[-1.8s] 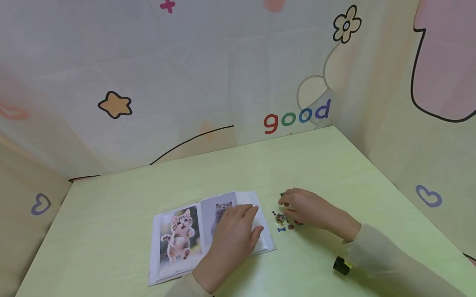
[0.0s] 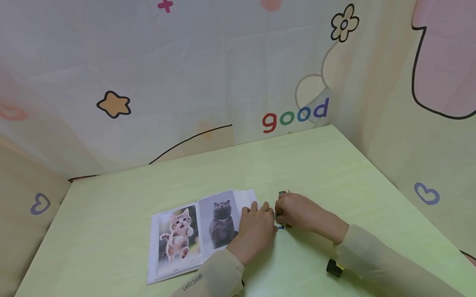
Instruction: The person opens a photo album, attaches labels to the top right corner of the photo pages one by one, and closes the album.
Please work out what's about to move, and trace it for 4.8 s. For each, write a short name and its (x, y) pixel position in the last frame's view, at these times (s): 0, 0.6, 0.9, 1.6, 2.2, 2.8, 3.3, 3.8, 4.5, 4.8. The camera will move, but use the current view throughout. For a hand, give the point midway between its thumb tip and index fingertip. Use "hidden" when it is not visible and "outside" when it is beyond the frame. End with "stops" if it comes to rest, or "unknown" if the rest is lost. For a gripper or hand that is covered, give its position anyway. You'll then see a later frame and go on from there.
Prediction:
yellow cartoon puppy sticker: hidden (279, 220) (283, 218) (287, 218) (282, 213) (263, 207) (243, 203) (222, 201) (198, 201) (190, 206)
left hand: (272, 219) (272, 220) (272, 220) (274, 222) (268, 208) (229, 201) (208, 204) (197, 209) (193, 215) (193, 216)
right hand: (280, 213) (283, 210) (289, 209) (290, 210) (285, 206) (266, 201) (246, 196) (228, 194) (203, 194) (197, 197)

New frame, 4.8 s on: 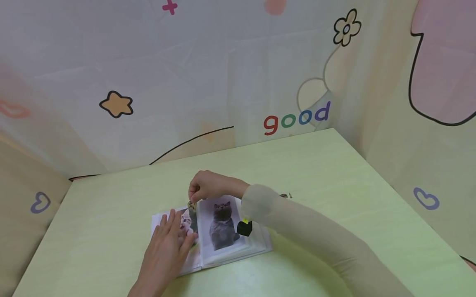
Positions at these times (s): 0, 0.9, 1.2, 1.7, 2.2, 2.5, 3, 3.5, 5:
left hand: (193, 217) (193, 219) (193, 222) (198, 226) (206, 229) stops
right hand: (198, 198) (195, 203) (194, 200) (197, 210) (199, 220) (198, 220) (198, 219) (198, 223) (199, 213)

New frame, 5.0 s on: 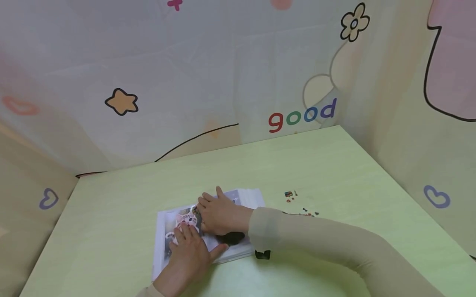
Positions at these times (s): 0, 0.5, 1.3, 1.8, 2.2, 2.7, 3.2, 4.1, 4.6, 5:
right hand: (204, 211) (204, 215) (203, 219) (204, 212) (202, 217) (204, 212) (203, 221) (203, 219) stops

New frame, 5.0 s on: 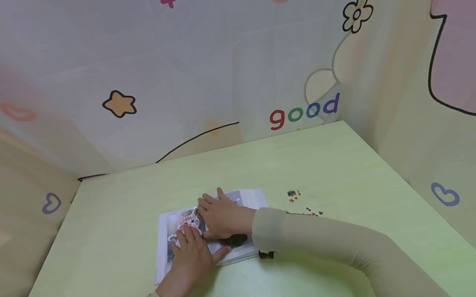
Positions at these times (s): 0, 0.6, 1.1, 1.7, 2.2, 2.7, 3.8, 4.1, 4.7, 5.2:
left hand: (215, 231) (215, 231) (217, 229) (236, 213) (253, 206) (270, 209) (284, 217) stops
right hand: (204, 217) (205, 215) (212, 203) (247, 190) (277, 190) (299, 205) (302, 216) stops

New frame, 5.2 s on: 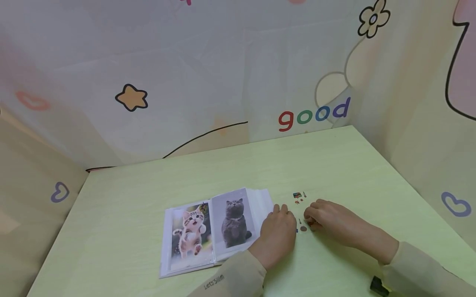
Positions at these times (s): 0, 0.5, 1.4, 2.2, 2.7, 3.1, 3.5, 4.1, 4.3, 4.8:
red cartoon puppy sticker: (310, 220) (314, 226) (321, 233) (324, 233) (324, 231) (322, 227) (306, 220) (274, 201) (264, 197) (247, 195)
left hand: (287, 220) (289, 221) (290, 218) (295, 222) (291, 219) (290, 217) (266, 215) (241, 216) (243, 217) (248, 222)
right hand: (309, 219) (312, 222) (320, 229) (321, 227) (321, 225) (318, 221) (304, 213) (273, 197) (263, 194) (248, 191)

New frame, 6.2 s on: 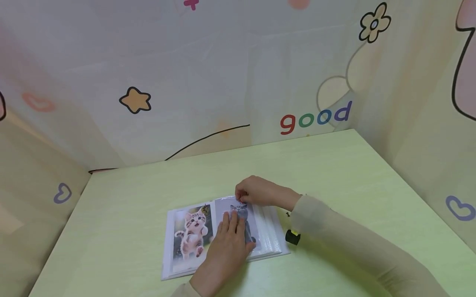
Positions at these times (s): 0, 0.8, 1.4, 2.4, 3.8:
right hand: (242, 197) (249, 184) (245, 211) (248, 205) (249, 203)

